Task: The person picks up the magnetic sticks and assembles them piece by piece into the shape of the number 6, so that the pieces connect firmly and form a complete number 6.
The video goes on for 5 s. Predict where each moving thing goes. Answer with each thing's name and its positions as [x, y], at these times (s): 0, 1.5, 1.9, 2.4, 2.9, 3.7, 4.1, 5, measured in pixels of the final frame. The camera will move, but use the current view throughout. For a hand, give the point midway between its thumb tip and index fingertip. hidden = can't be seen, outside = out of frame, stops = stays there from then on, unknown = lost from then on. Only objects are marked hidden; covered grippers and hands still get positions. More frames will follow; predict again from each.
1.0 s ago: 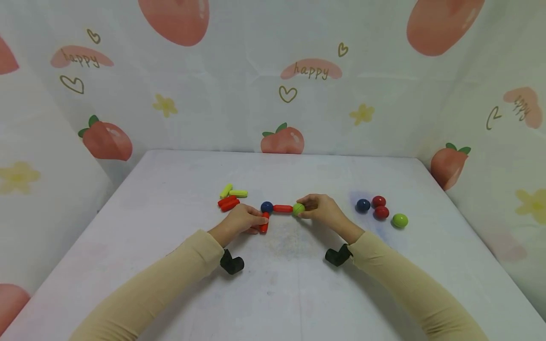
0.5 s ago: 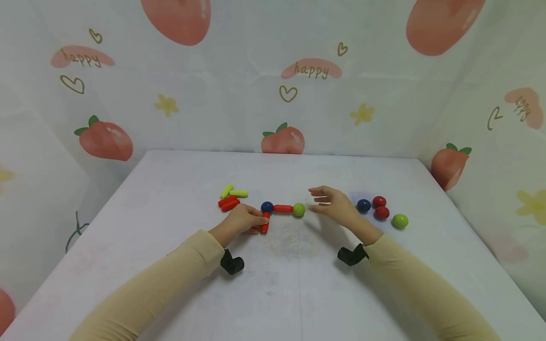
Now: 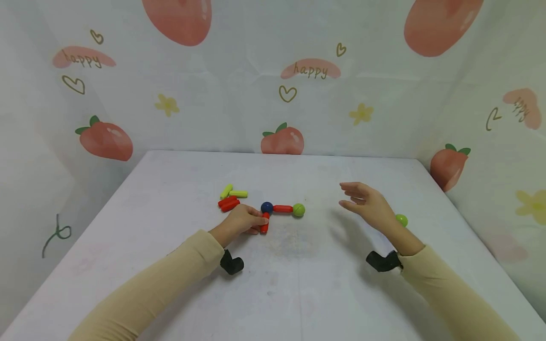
green magnetic ball: [402, 221] [405, 222] [406, 223] [403, 223] [386, 219] [346, 224] [323, 232] [280, 236]
right hand: [338, 195] [399, 214] [400, 222] [397, 220] [381, 217] [340, 225] [318, 233] [276, 237]

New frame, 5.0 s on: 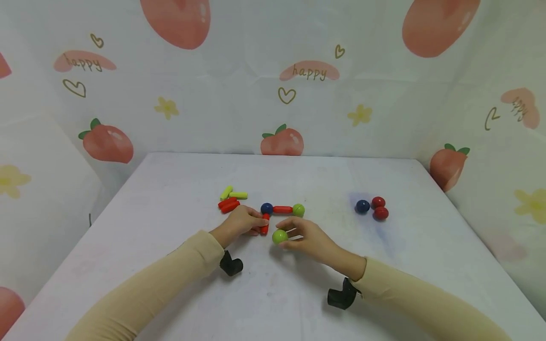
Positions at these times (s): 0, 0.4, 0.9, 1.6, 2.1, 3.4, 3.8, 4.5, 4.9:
green magnetic ball: [280, 237] [273, 243] [267, 241] [263, 240] stops
left hand: [263, 223] [264, 223] [264, 223] [263, 222] [263, 222] [261, 219] [240, 195] [219, 190] [222, 196]
right hand: [276, 238] [269, 244] [263, 242] stops

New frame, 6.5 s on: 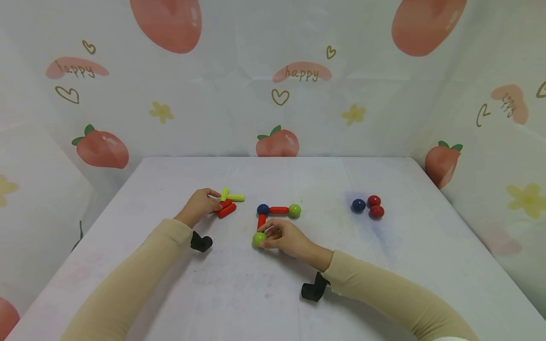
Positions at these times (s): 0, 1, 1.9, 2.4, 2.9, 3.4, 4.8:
red magnetic stick: [224, 205] [215, 210] [216, 208] [226, 216] [239, 237] [245, 255] [258, 259]
left hand: [216, 203] [211, 210] [216, 207] [229, 212] [241, 232] [247, 251] [254, 256]

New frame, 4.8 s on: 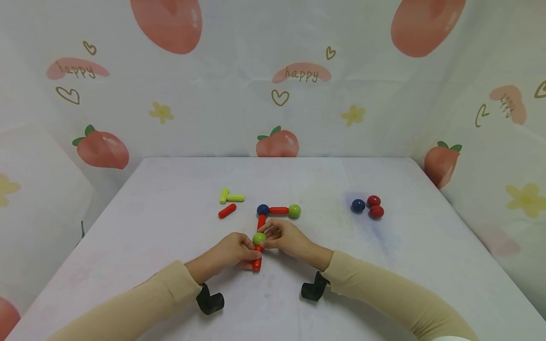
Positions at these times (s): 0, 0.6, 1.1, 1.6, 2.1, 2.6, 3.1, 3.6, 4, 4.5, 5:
dark blue magnetic ball: [358, 206] [358, 206] [358, 206] [358, 206] [358, 206] [358, 206] [358, 206] [358, 206] [350, 208] [350, 208] [347, 202]
right hand: [257, 241] [257, 241] [257, 241] [257, 241] [274, 226] [316, 198] [347, 189] [350, 194] [345, 206] [345, 207] [343, 202]

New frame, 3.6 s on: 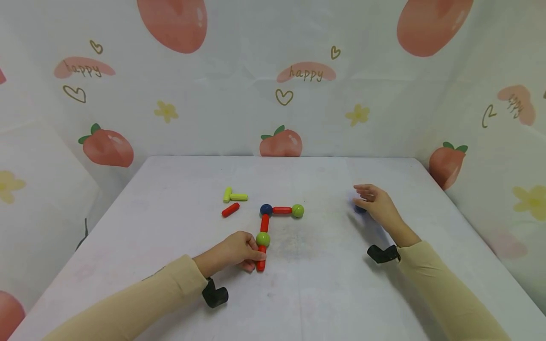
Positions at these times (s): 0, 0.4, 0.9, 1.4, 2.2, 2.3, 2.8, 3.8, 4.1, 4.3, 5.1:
dark blue magnetic ball: [361, 207] [354, 208] [354, 208] [350, 203] [330, 210] [325, 214] [307, 226] [278, 257] [275, 260] [274, 262] [272, 264]
right hand: [353, 194] [349, 206] [348, 207] [346, 202] [325, 209] [319, 213] [300, 227] [270, 260] [267, 264] [264, 266] [263, 270]

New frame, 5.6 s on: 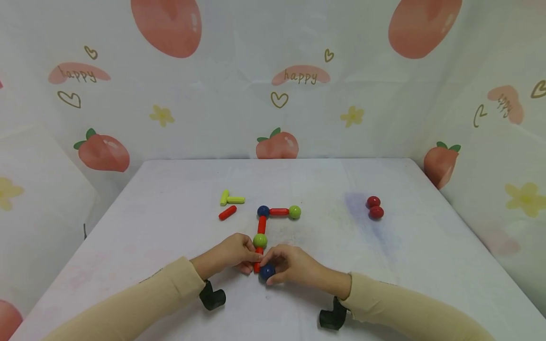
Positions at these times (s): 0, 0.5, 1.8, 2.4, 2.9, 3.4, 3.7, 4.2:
dark blue magnetic ball: [267, 272] [263, 278] [258, 278] stops

